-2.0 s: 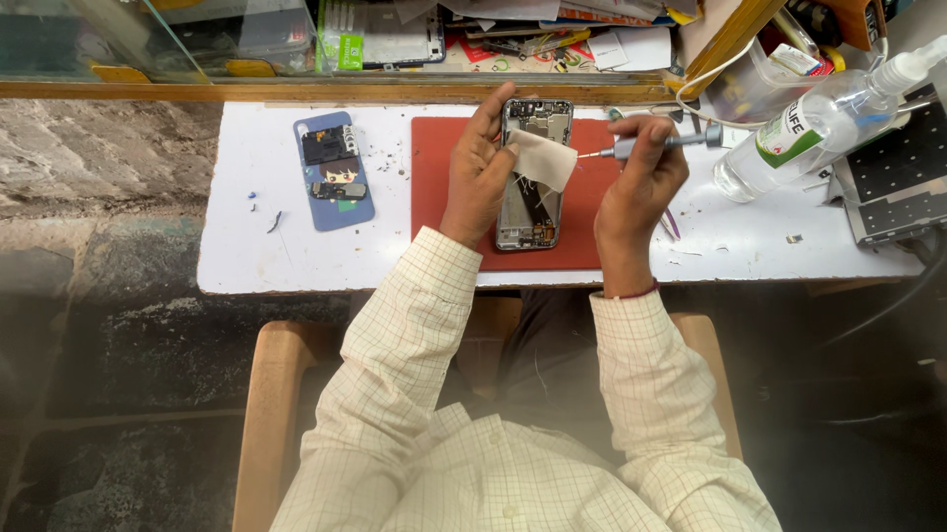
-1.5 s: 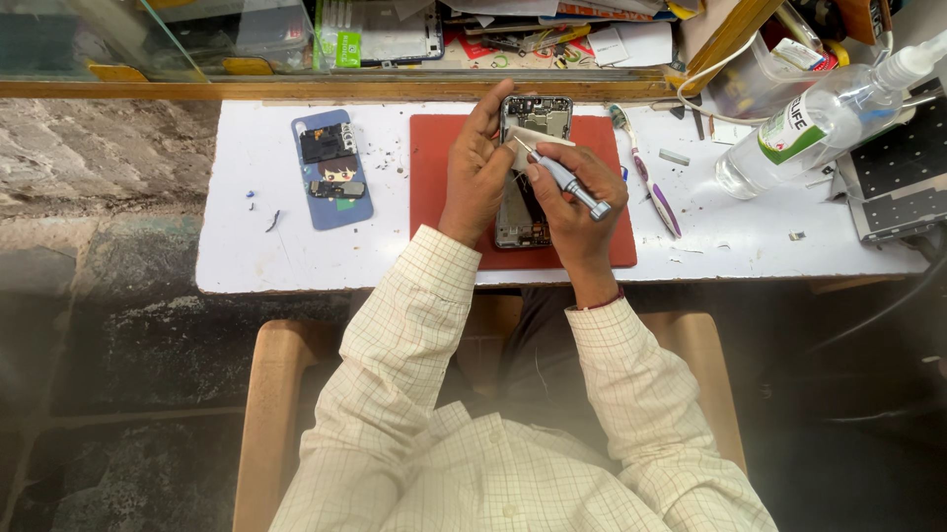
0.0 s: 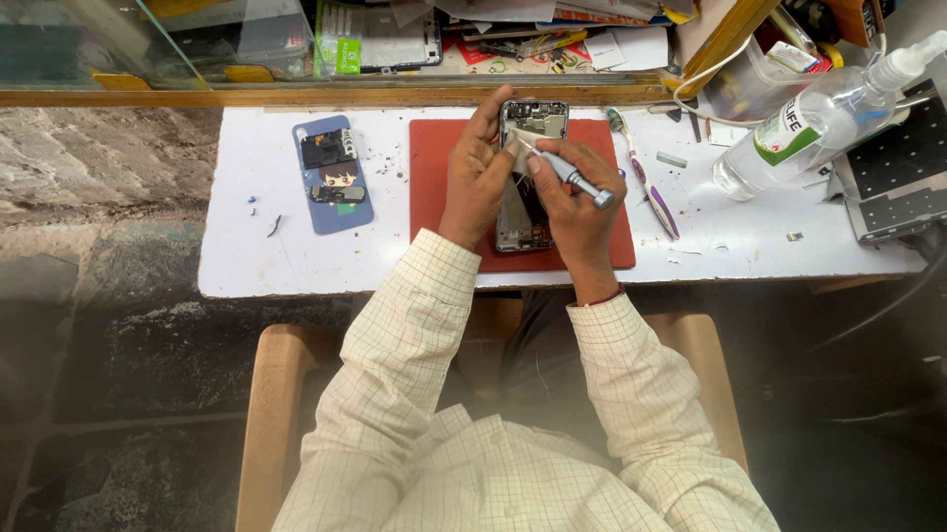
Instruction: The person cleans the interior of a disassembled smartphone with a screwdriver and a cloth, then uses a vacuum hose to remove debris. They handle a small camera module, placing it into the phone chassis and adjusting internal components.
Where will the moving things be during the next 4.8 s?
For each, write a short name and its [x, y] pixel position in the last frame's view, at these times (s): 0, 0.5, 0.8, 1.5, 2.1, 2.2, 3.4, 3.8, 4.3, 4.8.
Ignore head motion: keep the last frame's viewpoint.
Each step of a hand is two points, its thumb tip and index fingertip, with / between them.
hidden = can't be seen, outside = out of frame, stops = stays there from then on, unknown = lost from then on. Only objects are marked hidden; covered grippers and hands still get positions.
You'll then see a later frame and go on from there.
silver precision screwdriver: [565, 170] [572, 165] [568, 160] [560, 158] [559, 150] [557, 152] [570, 148] [565, 160] [572, 175] [557, 183]
small white cleaning cloth: [528, 148] [527, 152] [524, 146] [513, 136] [511, 134] [510, 134] [515, 136] [520, 144] [523, 162] [515, 158]
left hand: [517, 144]/[506, 87] [513, 142]/[504, 87] [514, 144]/[503, 89] [509, 135]/[503, 90] [509, 135]/[504, 90] [509, 135]/[504, 89] [511, 135]/[505, 87] [505, 143]/[505, 88] [497, 162]/[503, 88] [505, 147]/[500, 90]
right hand: [534, 159]/[538, 145] [546, 142]/[552, 124] [537, 135]/[546, 129] [535, 148]/[547, 133] [531, 144]/[540, 126] [530, 144]/[539, 126] [540, 140]/[548, 127] [541, 138]/[551, 132] [543, 156]/[551, 150] [537, 175]/[548, 160]

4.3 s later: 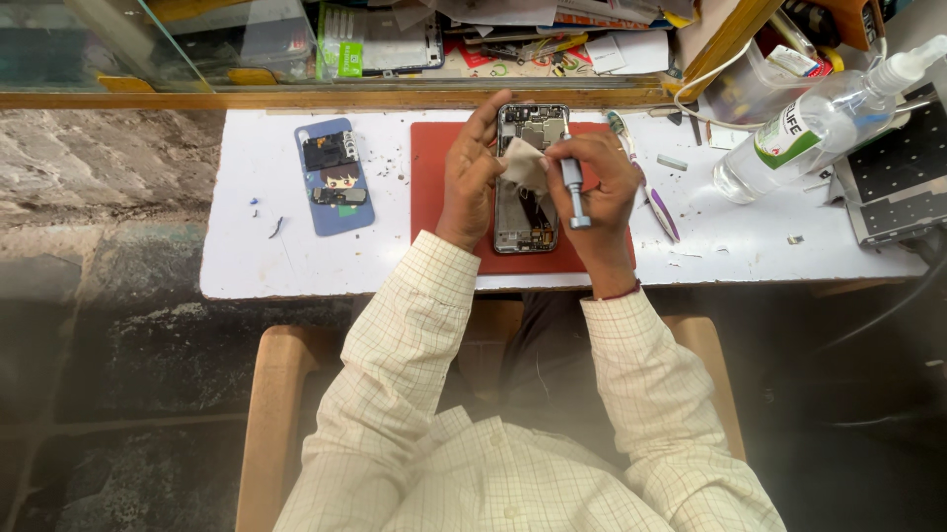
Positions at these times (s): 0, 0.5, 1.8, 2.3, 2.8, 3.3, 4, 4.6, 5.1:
silver precision screwdriver: [573, 177] [558, 185] [582, 181] [548, 170] [573, 190] [550, 180] [559, 176] stops
small white cleaning cloth: [524, 164] [515, 160] [524, 164] [508, 169] [510, 154] stops
left hand: [498, 164]/[504, 91] [506, 150]/[501, 93] [504, 147]/[502, 92] [498, 156]/[507, 93] [499, 145]/[498, 93] [500, 148]/[503, 91] [504, 146]/[502, 94] [503, 147]/[502, 94] [482, 119]/[497, 89]
right hand: [544, 158]/[551, 152] [537, 177]/[549, 162] [554, 157]/[557, 149] [523, 156]/[532, 141] [552, 174]/[572, 157] [521, 169]/[532, 154] [524, 164]/[532, 150] [525, 162]/[533, 149] [527, 164]/[539, 147]

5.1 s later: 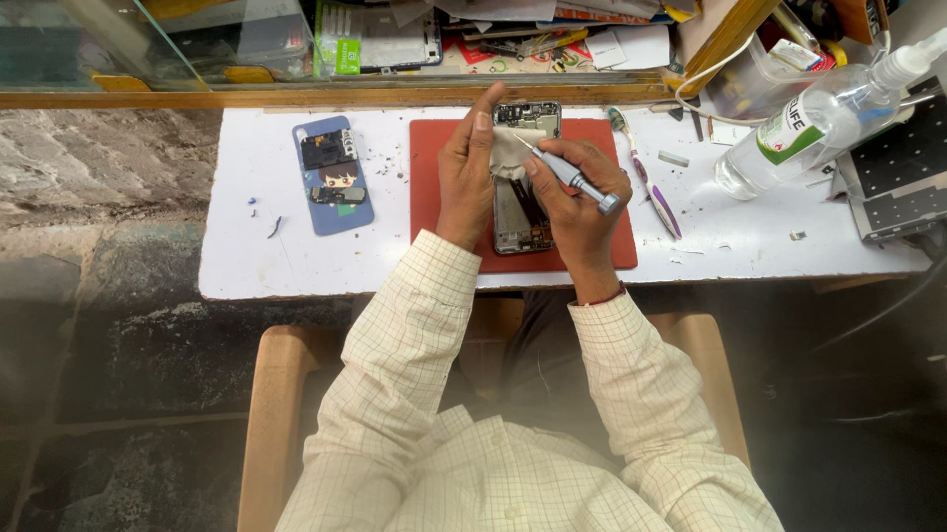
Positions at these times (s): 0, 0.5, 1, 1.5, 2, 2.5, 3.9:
disassembled smartphone chassis: [519, 186] [511, 184] [511, 184] [516, 179] [518, 176] [514, 178] [508, 202]
silver precision screwdriver: [567, 173] [543, 165] [547, 162] [554, 153] [638, 156] [810, 230] [766, 163]
small white cleaning cloth: [511, 151] [506, 135] [506, 134] [513, 134] [600, 126] [765, 211] [794, 154]
left hand: [483, 118]/[499, 87] [472, 115]/[487, 82] [474, 116]/[492, 87] [480, 119]/[497, 90] [496, 136]/[487, 91] [487, 140]/[480, 91] [481, 220]/[453, 174]
right hand: [529, 163]/[541, 146] [516, 159]/[523, 135] [518, 154]/[525, 131] [536, 139]/[535, 122] [621, 124]/[629, 116] [799, 223]/[797, 212] [526, 264]/[549, 193]

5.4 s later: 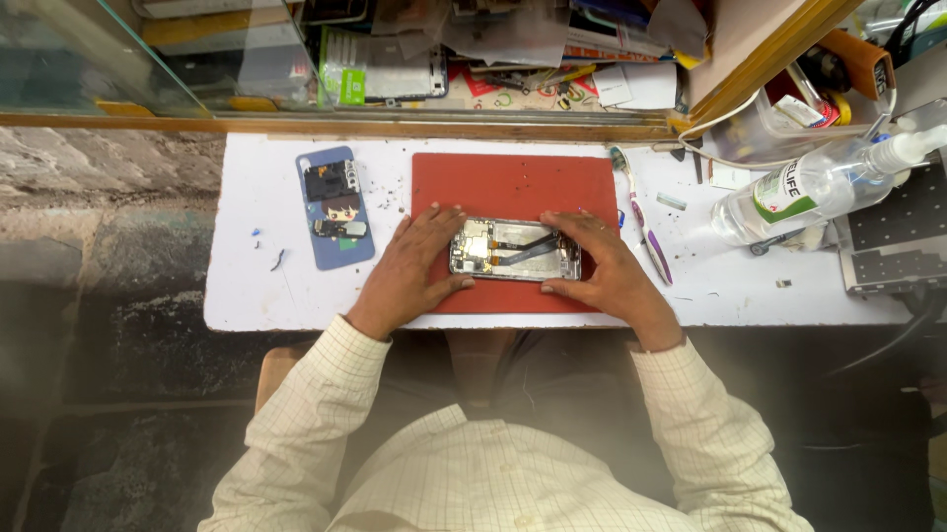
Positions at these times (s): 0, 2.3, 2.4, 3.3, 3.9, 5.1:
clear plastic bag: hidden hidden [645, 4] [529, 158] [518, 182] [516, 166]
left hand: [472, 284]/[463, 215] [465, 272]/[457, 207] [459, 259]/[454, 203] [524, 162]/[519, 129] [514, 154]/[508, 152] [508, 159]/[494, 148]
right hand: [543, 289]/[545, 216] outside outside [545, 145]/[540, 138] [517, 173]/[511, 162] [538, 157]/[529, 155]

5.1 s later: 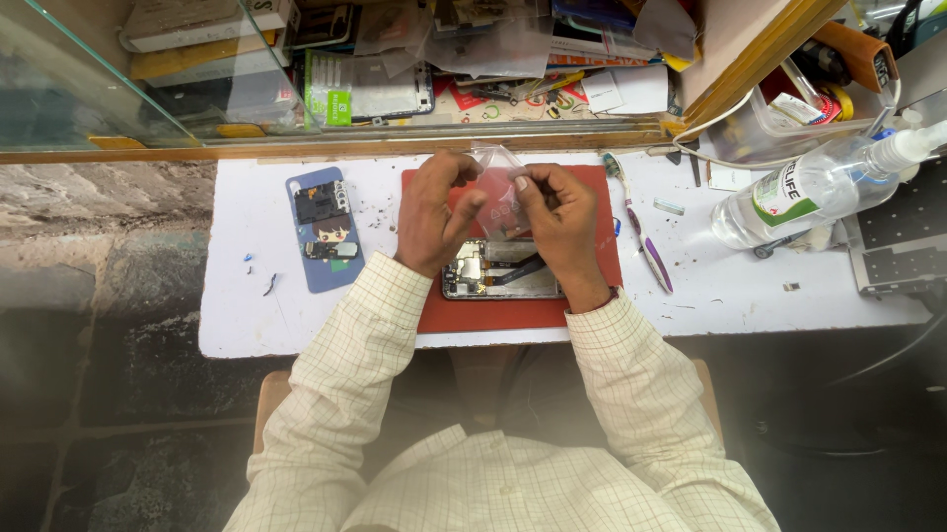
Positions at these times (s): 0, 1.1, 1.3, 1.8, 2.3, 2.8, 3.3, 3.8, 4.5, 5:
clear plastic bag: [499, 192] [485, 178] [493, 172] [513, 171] [504, 185] [494, 179] [507, 186] [507, 178] [498, 164] [496, 162]
left hand: [489, 187]/[476, 175] [437, 152]/[438, 141] [438, 153]/[445, 144] [473, 171]/[471, 176] [467, 163]/[473, 190] [457, 172]/[439, 149] [491, 194]/[442, 156] [488, 188]/[452, 195] [461, 162]/[466, 168] [461, 165]/[471, 185]
right hand: [521, 182]/[513, 179] [514, 191]/[511, 153] [522, 176]/[538, 132] [548, 164]/[557, 142] [530, 173]/[534, 150] [540, 171]/[546, 150] [541, 171]/[546, 152] [542, 167]/[550, 148] [545, 159]/[545, 142] [537, 165]/[532, 156]

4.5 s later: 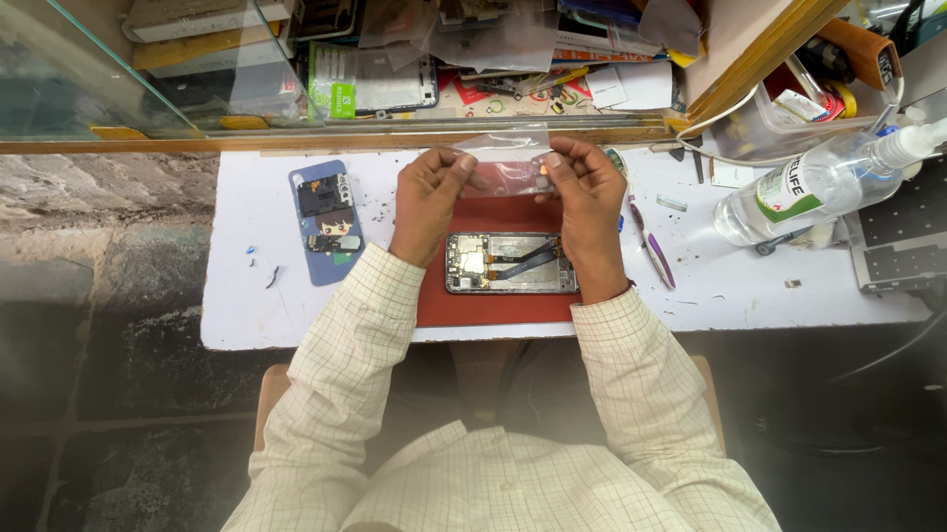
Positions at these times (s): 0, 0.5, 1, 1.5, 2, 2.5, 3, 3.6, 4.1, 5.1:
clear plastic bag: [505, 163] [502, 161] [492, 156] [522, 156] [711, 222] [701, 244] stops
small camera module: [542, 180] [529, 169] [495, 177] [465, 184] [475, 183] [480, 193] [488, 214] [469, 212] [472, 207] hidden
tiny dark phone component: hidden hidden hidden [458, 199] [464, 210] [472, 222] [480, 235] [516, 229] [520, 225] [509, 208]
purple and white toothbrush: [639, 220] [639, 220] [639, 220] [639, 220] [639, 220] [639, 220] [639, 220] [639, 220] [639, 220] [597, 233]
left hand: [467, 161]/[472, 167] [467, 164]/[476, 184] [455, 167]/[471, 180] [446, 166]/[461, 175] [455, 182]/[472, 171] [475, 193]/[477, 181] [480, 212]/[478, 197] [464, 209]/[473, 203] [510, 230]/[518, 226] [500, 218]/[505, 203]
right hand: [551, 157]/[551, 141] [542, 163]/[538, 154] [521, 147]/[519, 143] [570, 143]/[570, 136] [738, 238]/[758, 230] [599, 253]/[607, 243] [483, 237]/[488, 228] [521, 232]/[529, 224] [517, 235]/[528, 228] [603, 246]/[607, 228]

